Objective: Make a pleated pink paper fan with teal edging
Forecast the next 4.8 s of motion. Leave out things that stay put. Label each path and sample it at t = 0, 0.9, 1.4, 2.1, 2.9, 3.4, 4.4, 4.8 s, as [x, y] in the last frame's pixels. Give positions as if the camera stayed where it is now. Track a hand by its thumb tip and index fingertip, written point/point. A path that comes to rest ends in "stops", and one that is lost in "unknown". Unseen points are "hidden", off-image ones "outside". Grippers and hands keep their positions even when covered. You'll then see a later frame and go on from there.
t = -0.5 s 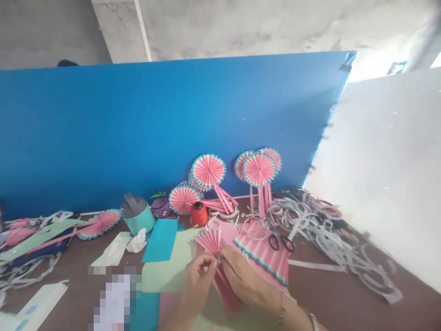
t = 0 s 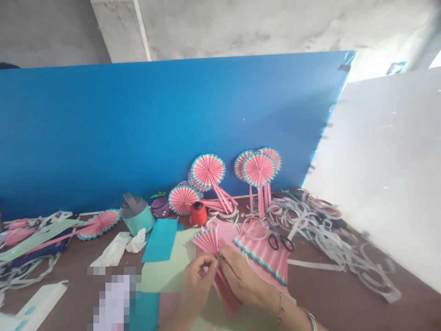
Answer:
pleated pink paper with teal edging: [210, 245] [210, 235] [217, 232] [222, 237] [199, 230] [197, 230] [200, 233] [201, 233]
pleated pink paper with teal edging: [227, 292] [227, 292] [227, 292] [227, 292] [227, 292] [216, 293] [215, 292] [213, 286]
left hand: [217, 261]/[217, 267] [214, 264]/[219, 268] [215, 266]/[223, 263] [211, 261]/[214, 265] [180, 239]/[177, 241] [178, 238]/[177, 241] [182, 239]/[183, 242] [183, 240]/[184, 243]
right hand: [224, 258]/[222, 270] [223, 262]/[222, 269] [223, 261]/[224, 268] [227, 265]/[224, 268] [270, 219]/[271, 229] [213, 276]/[220, 245] [227, 267]/[223, 267] [227, 268]/[221, 265]

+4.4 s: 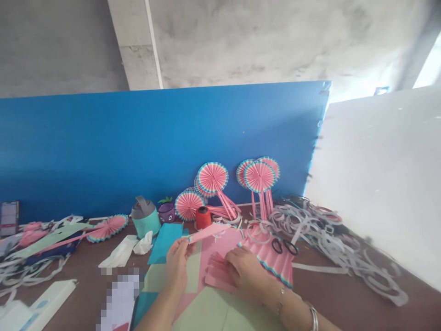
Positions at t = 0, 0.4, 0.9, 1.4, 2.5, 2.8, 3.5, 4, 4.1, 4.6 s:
pleated pink paper with teal edging: [205, 234] [207, 233] [213, 236] [215, 236] [220, 237] [222, 240] [226, 239] stops
pleated pink paper with teal edging: [222, 273] [220, 267] [220, 266] [230, 250] [232, 249] [226, 258] [229, 258] stops
left hand: [189, 238]/[189, 243] [190, 239]/[190, 243] [195, 240]/[195, 245] [197, 239]/[196, 245] [202, 241]/[202, 247] [209, 249]/[209, 251] [215, 255]/[216, 258] [216, 259]/[218, 261] stops
right hand: [232, 269]/[228, 270] [231, 270]/[225, 267] [232, 267]/[227, 263] [239, 264]/[231, 255] [230, 255]/[220, 252] [229, 261]/[221, 262] [225, 259]/[222, 263] [229, 261]/[223, 264] stops

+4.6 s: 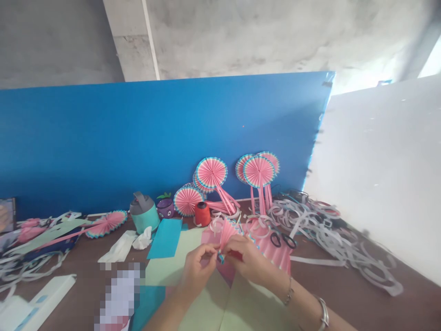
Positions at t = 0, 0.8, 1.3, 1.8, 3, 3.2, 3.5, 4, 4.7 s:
pleated pink paper with teal edging: [227, 234] [226, 234] [224, 234] [224, 232] [220, 232] [218, 236] [218, 238] [214, 240] [214, 239]
pleated pink paper with teal edging: [230, 255] [233, 254] [234, 249] [235, 248] [227, 241] [225, 242] [222, 246] stops
left hand: [216, 255]/[218, 257] [221, 261]/[220, 258] [212, 253]/[212, 253] [211, 253]/[211, 254] [206, 243]/[201, 238] [210, 247]/[204, 229] [216, 251]/[213, 235] [213, 247]/[213, 244] [209, 246]/[209, 244]
right hand: [229, 255]/[222, 260] [228, 256]/[222, 258] [227, 250]/[229, 250] [226, 247]/[230, 249] [232, 239]/[233, 243] [232, 239]/[233, 244] [229, 242]/[231, 246] [227, 245]/[229, 247] [229, 239]/[237, 248]

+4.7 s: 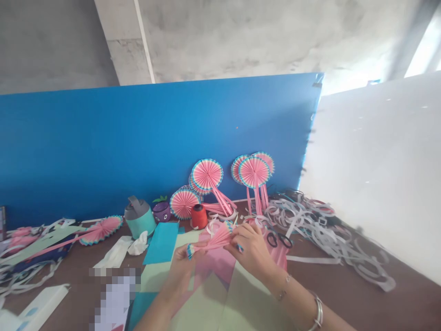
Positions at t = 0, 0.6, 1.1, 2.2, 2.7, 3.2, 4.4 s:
pleated pink paper with teal edging: [209, 242] [208, 241] [205, 241] [202, 240] [201, 246] [201, 244] [191, 240]
pleated pink paper with teal edging: [216, 247] [214, 245] [205, 251] [202, 249] [201, 252] [203, 248] [193, 242]
left hand: [205, 249]/[205, 246] [202, 247]/[202, 244] [210, 250]/[212, 239] [211, 249]/[213, 244] [212, 259]/[212, 248] [210, 246]/[213, 238] [194, 239]/[192, 241]
right hand: [225, 241]/[234, 250] [225, 241]/[233, 247] [222, 244]/[230, 249] [227, 254]/[218, 238] [224, 255]/[219, 257] [219, 260]/[215, 249] [219, 263]/[222, 259]

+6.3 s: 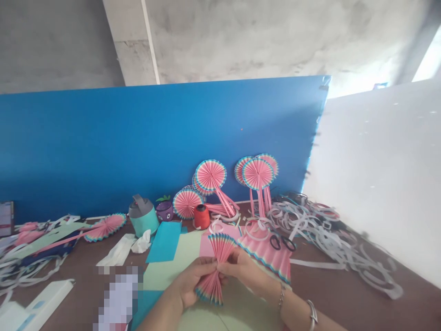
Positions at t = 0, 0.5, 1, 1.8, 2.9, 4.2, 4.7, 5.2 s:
pleated pink paper with teal edging: [216, 267] [216, 269] [214, 263] [178, 234] [179, 237] [193, 242] stops
pleated pink paper with teal edging: [218, 268] [217, 270] [216, 264] [179, 235] [180, 238] [195, 242] stops
thin red thread: hidden hidden hidden hidden [205, 187] [204, 233] [206, 233] [205, 239]
left hand: [220, 263]/[222, 267] [219, 268]/[220, 270] [218, 262]/[213, 263] [180, 234]/[180, 233] [181, 237]/[180, 236] [197, 239]/[198, 234] [196, 237]/[199, 231] [201, 240]/[197, 244]
right hand: [216, 267]/[217, 268] [218, 271]/[216, 274] [217, 269]/[217, 265] [210, 228]/[209, 234] [200, 174]/[201, 172] [214, 235]/[207, 239] [220, 234]/[214, 238] [215, 240]/[209, 244]

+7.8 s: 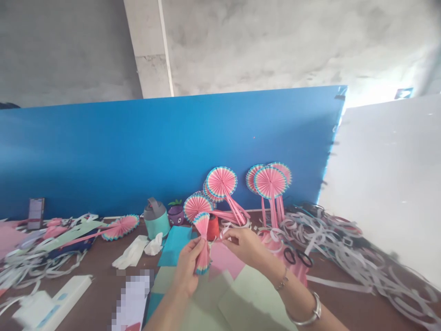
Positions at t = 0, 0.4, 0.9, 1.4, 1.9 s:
pleated pink paper with teal edging: [203, 242] [204, 243] [200, 240] [217, 248] [238, 269]
pleated pink paper with teal edging: [204, 243] [206, 244] [201, 241] [219, 248] [240, 271]
thin red thread: [216, 241] [218, 239] [216, 239] [219, 241] [228, 247]
left hand: [207, 239]/[205, 243] [208, 240]/[205, 248] [204, 238]/[202, 242] [210, 253]/[217, 254] [230, 270]/[234, 265]
right hand: [226, 241]/[222, 246] [230, 237]/[228, 244] [233, 238]/[231, 247] [225, 242]/[223, 250] [228, 236]/[228, 241]

